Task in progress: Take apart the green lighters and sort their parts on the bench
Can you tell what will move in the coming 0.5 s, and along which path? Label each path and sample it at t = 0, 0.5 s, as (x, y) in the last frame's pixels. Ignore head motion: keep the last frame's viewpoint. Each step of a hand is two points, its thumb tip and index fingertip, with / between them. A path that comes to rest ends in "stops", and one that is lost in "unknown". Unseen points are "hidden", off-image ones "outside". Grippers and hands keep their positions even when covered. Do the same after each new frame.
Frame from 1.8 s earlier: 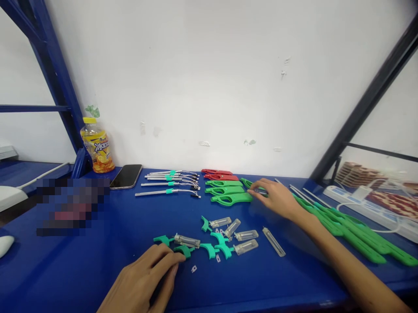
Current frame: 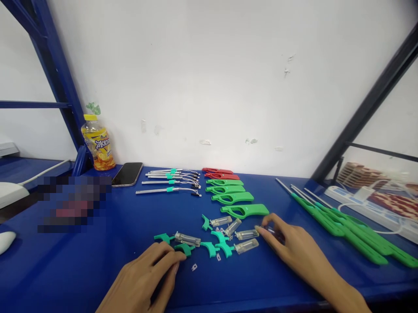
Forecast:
clear fuel tank: (270, 233) (249, 238)
right hand: (258, 227)/(262, 229) (253, 217)/(261, 221)

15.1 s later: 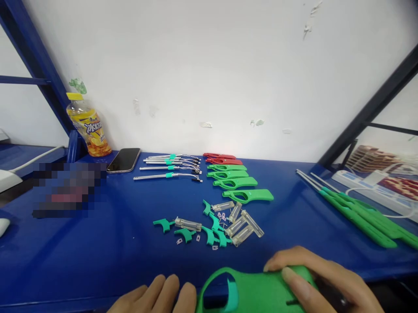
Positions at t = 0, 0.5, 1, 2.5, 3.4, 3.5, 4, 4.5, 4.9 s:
green lighter shell cover: hidden hidden (232, 268) (228, 270) (299, 224) stops
teal lighter trigger: hidden hidden (219, 272) (212, 272) (213, 271) (214, 271) (188, 250) (173, 242) (161, 236)
clear fuel tank with white valve: hidden hidden hidden hidden (243, 264) (243, 264) (238, 264) (238, 262) (233, 266)

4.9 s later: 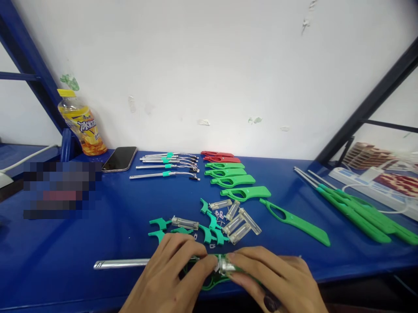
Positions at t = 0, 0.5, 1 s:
left hand: (194, 261)/(217, 263) (188, 267)/(213, 262) (205, 265)/(216, 264)

